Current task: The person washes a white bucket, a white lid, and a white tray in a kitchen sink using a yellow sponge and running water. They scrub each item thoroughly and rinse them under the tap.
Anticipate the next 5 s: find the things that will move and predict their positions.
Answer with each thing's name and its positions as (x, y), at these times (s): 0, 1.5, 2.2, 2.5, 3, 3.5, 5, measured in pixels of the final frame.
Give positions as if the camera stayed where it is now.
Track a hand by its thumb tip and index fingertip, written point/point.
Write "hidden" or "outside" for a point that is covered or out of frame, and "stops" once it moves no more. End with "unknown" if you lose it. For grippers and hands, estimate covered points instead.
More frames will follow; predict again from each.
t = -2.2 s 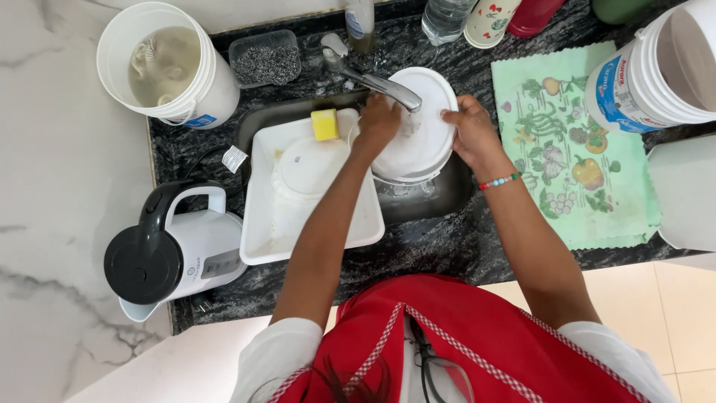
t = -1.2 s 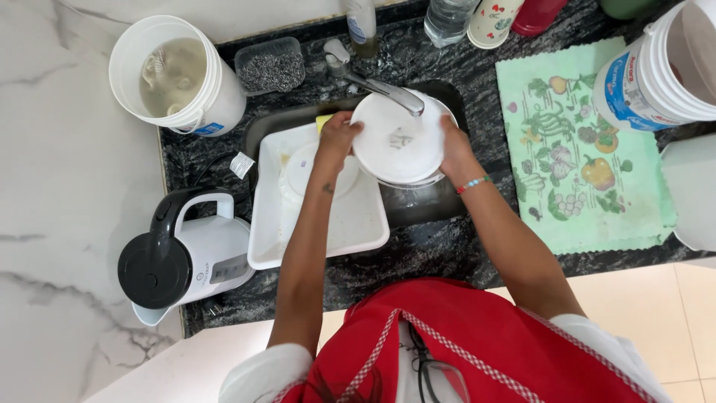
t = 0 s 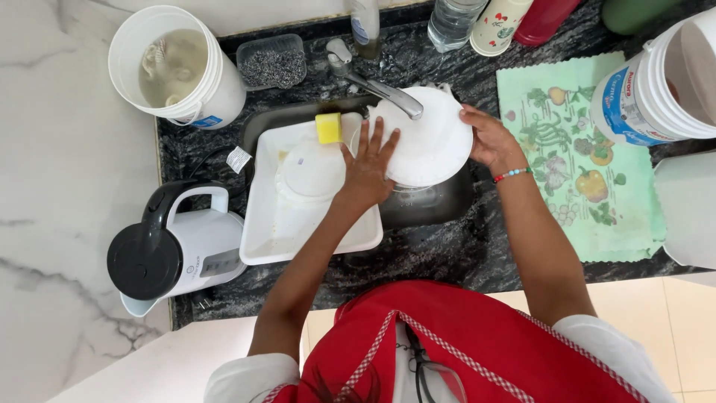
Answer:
white round lid with label residue: (422, 137) (429, 134) (372, 159) (417, 132) (425, 141) (346, 136) (618, 202)
left hand: (393, 181)/(398, 131) (386, 125)/(376, 128) (389, 193)/(400, 173) (444, 160)/(439, 130) (418, 126)/(394, 104) (330, 132)/(326, 112) (393, 114)/(399, 115)
right hand: (456, 114)/(448, 104) (468, 121)/(468, 111) (399, 105)/(386, 132) (452, 101)/(451, 101) (470, 127)/(469, 125) (397, 123)/(380, 134) (611, 228)/(608, 207)

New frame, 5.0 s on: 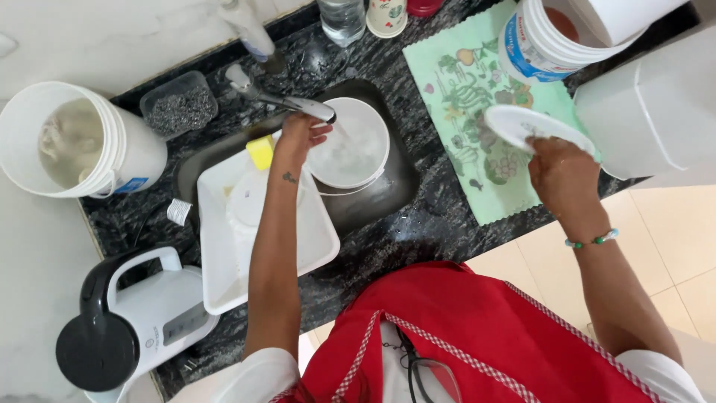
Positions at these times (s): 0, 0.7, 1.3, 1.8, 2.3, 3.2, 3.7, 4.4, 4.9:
white round lid with label residue: (539, 132) (479, 141) stops
small white bucket with blue label: (347, 143) (321, 135) (310, 135) (302, 113) (295, 123) (310, 144) (315, 146) (317, 153) (305, 162)
left hand: (315, 113)/(322, 112) (282, 160)/(271, 152) (294, 162)/(297, 159) (297, 163)/(300, 161) (297, 163)/(299, 159) (258, 158)/(260, 152) (253, 157)/(255, 150) (257, 157)/(259, 151) (255, 149)/(253, 140)
right hand: (532, 159)/(523, 141) (375, 163)/(360, 156) (312, 116)/(330, 111) (308, 83)/(319, 81) (299, 111)/(318, 91) (364, 164)/(345, 151) (367, 165)/(351, 153) (364, 169)/(351, 156) (359, 172)/(344, 160)

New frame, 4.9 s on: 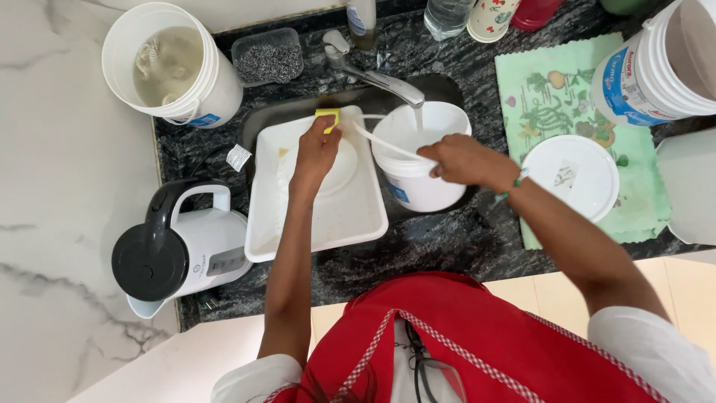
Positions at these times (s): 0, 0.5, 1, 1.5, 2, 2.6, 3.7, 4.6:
small white bucket with blue label: (422, 154) (455, 167) (435, 167) (432, 132) (431, 146) (439, 145) (436, 141) (439, 139)
left hand: (339, 127)/(336, 118) (365, 111)/(383, 126) (358, 115)/(368, 108) (392, 135)/(390, 99) (390, 138)/(402, 107) (402, 131)/(415, 106) (407, 125)/(414, 103) (407, 127)/(411, 103)
right hand: (430, 177)/(417, 161) (410, 132)/(419, 127) (413, 149)/(428, 130) (414, 187)/(427, 182) (388, 148)/(391, 149) (417, 185)/(416, 179) (421, 168)/(426, 172) (402, 146)/(406, 143)

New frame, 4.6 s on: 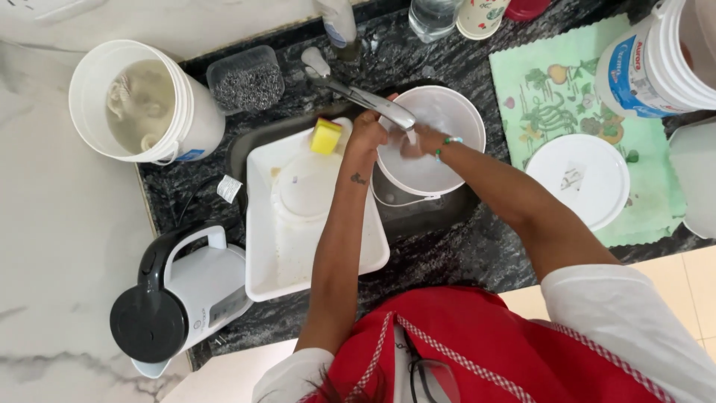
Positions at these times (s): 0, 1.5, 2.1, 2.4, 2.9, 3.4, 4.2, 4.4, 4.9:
small white bucket with blue label: (431, 141) (425, 131) (454, 196) (464, 183) (442, 172) (411, 152) (481, 192) (520, 150) (528, 100)
left hand: (395, 136)/(398, 109) (383, 143)/(383, 100) (411, 137)/(418, 117) (418, 118)/(427, 103) (396, 107)/(407, 105) (361, 101)/(363, 96) (420, 142)/(422, 138) (411, 153)/(413, 148) (292, 154)/(294, 150)
right hand: (393, 150)/(398, 144) (394, 164)/(406, 152) (424, 173)/(423, 153) (414, 139)/(443, 130) (428, 120)/(440, 121) (398, 157)/(403, 136) (513, 117)/(510, 130) (559, 114)/(542, 123) (616, 114)/(610, 97)

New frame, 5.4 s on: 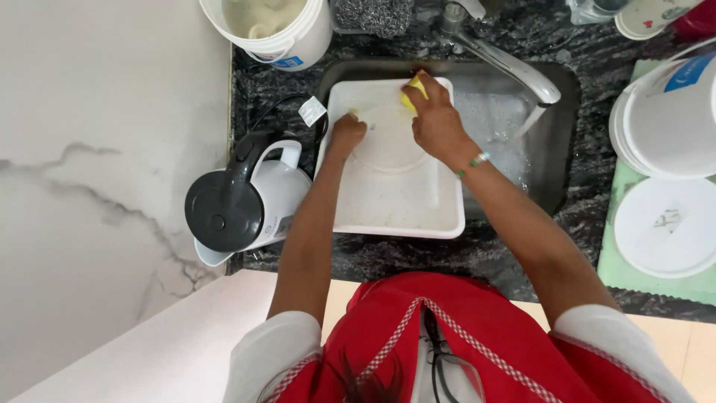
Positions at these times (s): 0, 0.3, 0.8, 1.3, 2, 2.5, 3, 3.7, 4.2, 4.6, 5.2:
white round lid with purple mark: (390, 139) (391, 137) (382, 122) (356, 100) (366, 127) (371, 121) (352, 123) (285, 116) (478, 121) (512, 135) (487, 131)
yellow and pink sponge: (414, 93) (417, 110) (409, 107) (352, 139) (420, 138) (369, 114) (337, 86) (333, 156) (401, 103) stops
left hand: (364, 119)/(362, 116) (368, 118)/(360, 113) (364, 98)/(364, 94) (330, 76)/(331, 75) (327, 109)/(325, 86) (335, 101)/(350, 80) (303, 93)/(326, 64) (249, 103)/(265, 77) (438, 87)/(436, 84) (485, 88)/(461, 98) (464, 96)/(459, 97)
right hand: (420, 121)/(407, 94) (423, 121)/(422, 98) (407, 121)/(408, 94) (359, 128)/(348, 120) (431, 135)/(423, 98) (367, 116)/(359, 110) (327, 77)/(326, 68) (333, 156)/(337, 149) (515, 104)/(511, 110) (544, 134)/(545, 130) (516, 112)/(510, 121)

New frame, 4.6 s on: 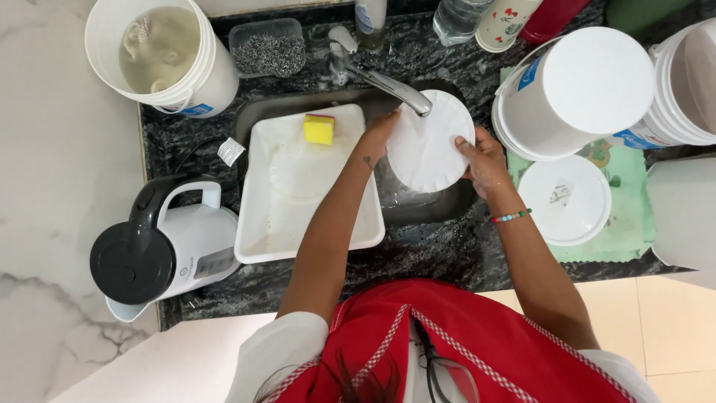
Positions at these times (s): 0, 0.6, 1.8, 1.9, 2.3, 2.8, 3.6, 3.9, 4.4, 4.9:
white round lid with purple mark: (430, 141) (406, 141) (428, 147) (427, 147) (406, 138) (403, 127) (397, 124) (399, 112) (394, 115) (388, 120)
left hand: (402, 104)/(387, 117) (384, 114)/(382, 115) (414, 110)/(408, 103) (403, 115)/(394, 109) (404, 139)/(403, 119) (422, 117)/(408, 105) (365, 111)/(364, 104) (368, 103)/(370, 96) (366, 111)/(368, 101) (361, 111)/(364, 102)
right hand: (457, 135)/(457, 132) (433, 120)/(431, 130) (464, 126)/(446, 134) (471, 128)/(457, 136) (437, 94)/(429, 117) (412, 112)/(401, 121) (410, 123)/(446, 104) (395, 140)/(442, 95) (396, 142)/(436, 90) (390, 153)/(426, 102)

